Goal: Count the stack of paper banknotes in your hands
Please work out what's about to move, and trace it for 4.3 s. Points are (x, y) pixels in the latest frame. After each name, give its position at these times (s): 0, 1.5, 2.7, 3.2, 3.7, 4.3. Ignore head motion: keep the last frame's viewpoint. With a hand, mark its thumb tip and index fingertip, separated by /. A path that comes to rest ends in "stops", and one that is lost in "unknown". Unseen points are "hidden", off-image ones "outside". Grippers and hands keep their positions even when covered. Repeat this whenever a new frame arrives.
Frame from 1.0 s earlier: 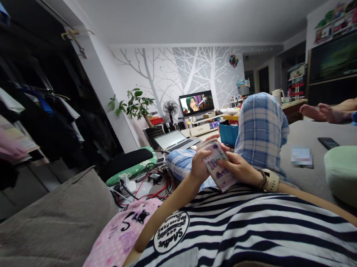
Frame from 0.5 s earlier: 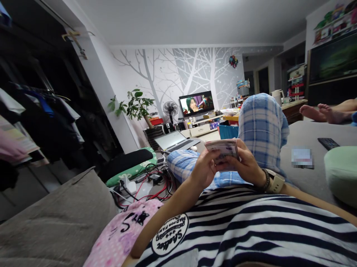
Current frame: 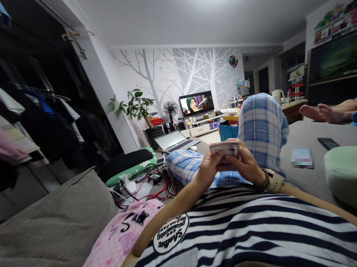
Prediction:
stack of paper banknotes: (225, 152) (233, 150) (237, 159) (231, 154) (221, 149) (220, 149)
left hand: (222, 151)/(226, 148) (228, 157)/(236, 160) (236, 162)/(236, 159) (230, 157)/(234, 160) (222, 153)/(225, 154) (216, 150)/(223, 151)
right hand: (227, 157)/(222, 150) (232, 156)/(230, 149) (238, 148)/(223, 151) (236, 145)/(225, 143) (230, 148)/(236, 150) (230, 147)/(235, 152)

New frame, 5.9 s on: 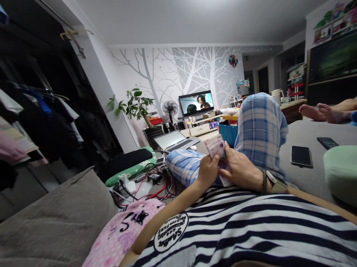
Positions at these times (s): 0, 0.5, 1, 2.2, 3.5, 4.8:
left hand: (218, 152)/(223, 156) (219, 151)/(222, 150) (218, 150)/(224, 148) (214, 146)/(222, 144) (219, 153)/(222, 147) (216, 149)/(221, 144)
right hand: (217, 168)/(223, 142) (225, 150)/(230, 149) (226, 149)/(231, 154) (229, 151)/(228, 156) (226, 149)/(231, 151) (228, 152)/(226, 154)

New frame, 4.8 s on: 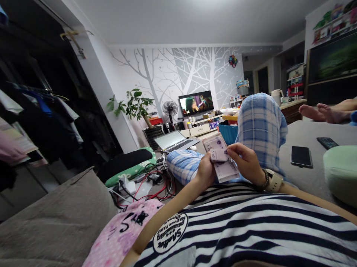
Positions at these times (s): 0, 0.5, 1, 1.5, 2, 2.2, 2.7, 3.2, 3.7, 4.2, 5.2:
right hand: (228, 152)/(226, 155) (231, 152)/(229, 156) (228, 149)/(233, 150) (229, 150)/(232, 154) (229, 152)/(228, 156) (229, 152)/(228, 156) (229, 152)/(228, 157) (229, 149)/(233, 152) (229, 149)/(233, 155) unknown

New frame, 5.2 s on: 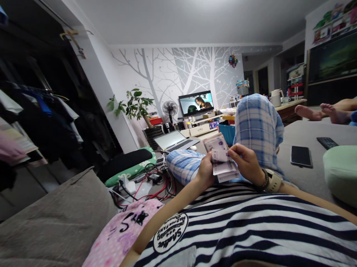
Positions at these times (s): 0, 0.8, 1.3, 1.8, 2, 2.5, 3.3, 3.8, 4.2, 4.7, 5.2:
right hand: (229, 152)/(230, 158) (228, 149)/(232, 155) (228, 149)/(232, 155) (227, 153)/(231, 158) (227, 153)/(230, 158) (227, 153)/(228, 157) (223, 157)/(231, 158) (224, 154)/(232, 157) (226, 151)/(233, 158) stops

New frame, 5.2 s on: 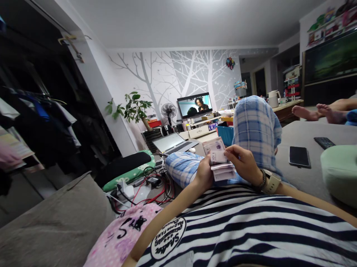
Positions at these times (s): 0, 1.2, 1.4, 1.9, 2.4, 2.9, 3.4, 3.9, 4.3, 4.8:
right hand: (226, 154)/(225, 157) (227, 150)/(231, 160) (225, 150)/(231, 157) (226, 150)/(230, 157) (227, 152)/(229, 157) (226, 153)/(227, 157) (226, 151)/(226, 155) (225, 150)/(226, 154) (225, 152)/(227, 160) (225, 149)/(230, 151)

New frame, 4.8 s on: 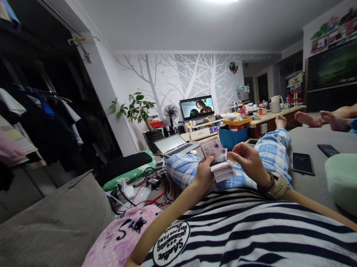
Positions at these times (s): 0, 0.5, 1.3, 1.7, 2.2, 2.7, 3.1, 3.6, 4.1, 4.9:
stack of paper banknotes: (218, 159) (218, 158) (223, 163) stops
left hand: (216, 155)/(219, 152) (219, 156)/(219, 154) (224, 158)/(224, 155) (218, 154)/(225, 153) (219, 155)/(225, 152) (219, 156)/(227, 152) (218, 158)/(225, 153) (220, 159)/(226, 154) (224, 161)/(224, 156) (216, 155)/(224, 152)
right hand: (229, 154)/(233, 155) (227, 153)/(231, 153) (229, 155)/(233, 161) (230, 155)/(234, 161) (231, 156)/(232, 159) (231, 156)/(232, 161) (232, 155)/(232, 161) (234, 154)/(233, 160) (230, 154)/(234, 160) (231, 157)/(234, 163)

